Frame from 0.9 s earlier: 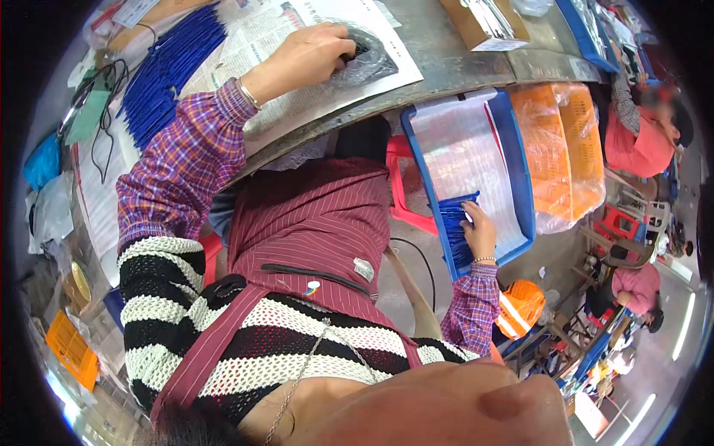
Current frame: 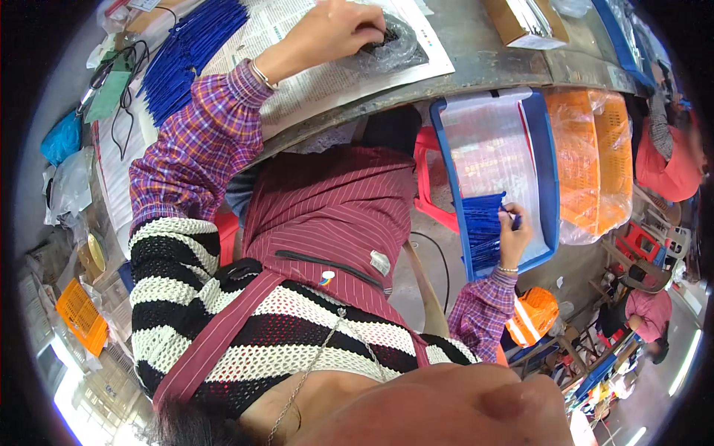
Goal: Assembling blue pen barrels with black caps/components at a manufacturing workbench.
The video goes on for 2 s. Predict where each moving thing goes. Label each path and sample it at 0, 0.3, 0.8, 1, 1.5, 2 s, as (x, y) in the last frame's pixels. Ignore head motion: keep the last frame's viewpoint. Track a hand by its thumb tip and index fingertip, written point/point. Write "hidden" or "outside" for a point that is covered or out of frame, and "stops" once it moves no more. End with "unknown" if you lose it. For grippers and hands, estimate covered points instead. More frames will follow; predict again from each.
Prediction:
bunch of blue pen barrels: (514, 221) (476, 208) (452, 206) stops
small black pen springs: hidden hidden (423, 160) (424, 166) (421, 171) (430, 174)
left hand: (377, 35)/(375, 28) (406, 77)/(408, 71) (418, 160)/(429, 154) (419, 170)/(426, 164) (418, 173)/(423, 168) (426, 177)/(432, 170)
right hand: (502, 216)/(505, 210) (451, 205)/(455, 194) (425, 201)/(427, 193) stops

